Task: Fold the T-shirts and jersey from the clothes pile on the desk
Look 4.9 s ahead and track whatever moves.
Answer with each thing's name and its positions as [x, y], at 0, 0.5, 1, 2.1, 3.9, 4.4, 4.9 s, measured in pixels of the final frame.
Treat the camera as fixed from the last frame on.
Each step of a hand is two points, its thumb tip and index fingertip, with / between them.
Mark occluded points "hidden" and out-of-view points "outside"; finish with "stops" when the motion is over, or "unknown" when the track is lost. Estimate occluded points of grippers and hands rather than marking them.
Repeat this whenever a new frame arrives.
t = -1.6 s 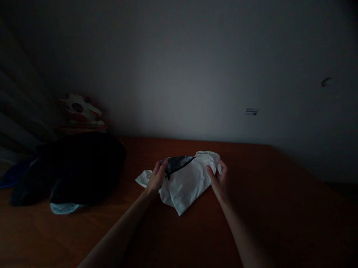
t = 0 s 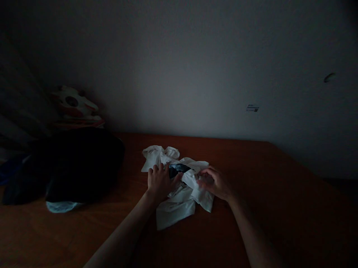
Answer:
white T-shirt with dark graphic print: [179, 182] [184, 173] [183, 174] [191, 182] [195, 179] [203, 181] [204, 178]
left hand: [181, 174]/[170, 168] [167, 170]/[164, 163] [154, 156]/[152, 162] [175, 170]/[176, 168] [148, 148]/[150, 155] [184, 178]/[184, 163] [180, 176]/[181, 174]
right hand: [198, 181]/[200, 177] [224, 171]/[218, 163] [215, 166]/[219, 167] [194, 179]/[197, 163] [202, 169]/[209, 158] [194, 172]/[191, 175] [204, 166]/[202, 170]

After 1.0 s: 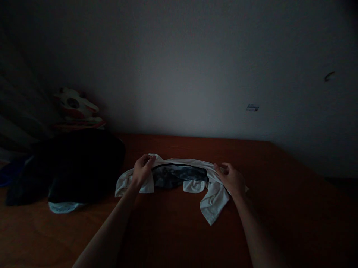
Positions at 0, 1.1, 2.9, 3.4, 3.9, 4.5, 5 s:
white T-shirt with dark graphic print: [183, 174] [192, 181] [195, 179] [204, 181] [205, 178] [198, 170] [200, 172]
left hand: [154, 157]/[153, 162] [175, 170]/[177, 168] [148, 148]/[151, 156] [185, 178]/[185, 163] [181, 176]/[182, 173] [134, 147]/[139, 147] [173, 175]/[173, 171]
right hand: [216, 166]/[220, 167] [194, 179]/[197, 162] [203, 169]/[209, 158] [194, 171]/[192, 175] [205, 166]/[203, 170] [225, 158]/[224, 157] [207, 169]/[214, 162]

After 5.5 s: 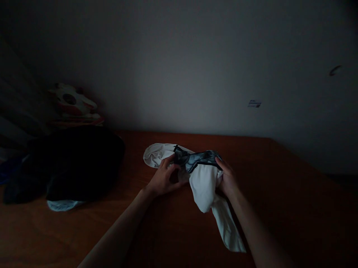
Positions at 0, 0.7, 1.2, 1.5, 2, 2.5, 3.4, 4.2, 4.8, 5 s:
white T-shirt with dark graphic print: [201, 170] [191, 168] [189, 166] [189, 172] [187, 194] [192, 202] [193, 202] [193, 203] [192, 203] [191, 199]
left hand: [184, 182]/[181, 169] [177, 167]/[178, 165] [153, 149]/[152, 149] [176, 169]/[173, 171] [169, 185]/[179, 180] [176, 172]/[166, 176] [169, 176]/[173, 170] [169, 160]/[167, 159] [162, 163]/[156, 163] [154, 155]/[154, 154]
right hand: [215, 159]/[214, 158] [195, 180]/[203, 157] [217, 159]/[219, 158] [211, 168]/[209, 168] [208, 162]/[204, 166] [201, 166]/[201, 168] [208, 174]/[206, 163] [205, 166]/[212, 168] [206, 167]/[204, 162] [221, 162]/[220, 152]

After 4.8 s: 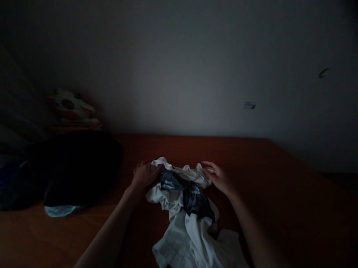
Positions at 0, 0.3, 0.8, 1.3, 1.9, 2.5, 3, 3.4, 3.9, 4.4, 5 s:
white T-shirt with dark graphic print: [190, 205] [189, 201] [189, 201] [189, 202] [184, 200] [189, 200] [187, 188] [189, 191] [181, 190] [181, 190] [186, 194]
left hand: [160, 166]/[154, 166] [152, 158]/[152, 157] [153, 157]/[154, 160] [156, 172]/[154, 167] [138, 154]/[140, 162] [126, 169]/[128, 167] [142, 138]/[140, 129] [161, 199]/[163, 183] [139, 178]/[143, 171] [148, 199]/[159, 185] [148, 195]/[154, 191]
right hand: [203, 168]/[202, 164] [218, 163]/[217, 153] [219, 160]/[216, 160] [233, 157]/[229, 160] unknown

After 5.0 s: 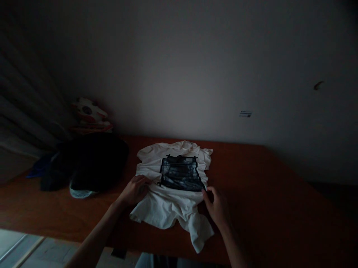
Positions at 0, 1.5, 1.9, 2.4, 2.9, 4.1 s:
white T-shirt with dark graphic print: [176, 189] [170, 188] [171, 183] [170, 196] stops
left hand: [146, 188]/[151, 185] [126, 187]/[132, 189] [146, 182]/[148, 173] [144, 170]/[146, 165] [144, 167]/[143, 163] [147, 162]/[152, 159]
right hand: [203, 190]/[205, 192] [216, 192]/[217, 197] [195, 190]/[199, 178] [206, 172]/[212, 168] [227, 171]/[225, 171] [197, 158]/[199, 154]

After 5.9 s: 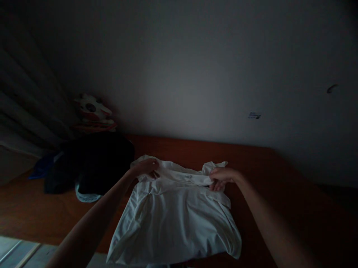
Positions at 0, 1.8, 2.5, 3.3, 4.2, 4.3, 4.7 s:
white T-shirt with dark graphic print: [179, 204] [184, 194] [184, 192] [186, 188] [188, 189] [188, 188] [192, 194]
left hand: [159, 164]/[160, 163] [167, 161]/[159, 152] [162, 174]/[159, 164] [145, 195]/[147, 185] [161, 176]/[161, 171] [160, 177]/[159, 175] [150, 188]/[150, 194]
right hand: [206, 176]/[205, 177] [213, 167]/[217, 162] [226, 177]/[228, 171] [236, 188]/[234, 185] [220, 189]/[220, 190] [222, 187]/[222, 189] [238, 206]/[237, 213]

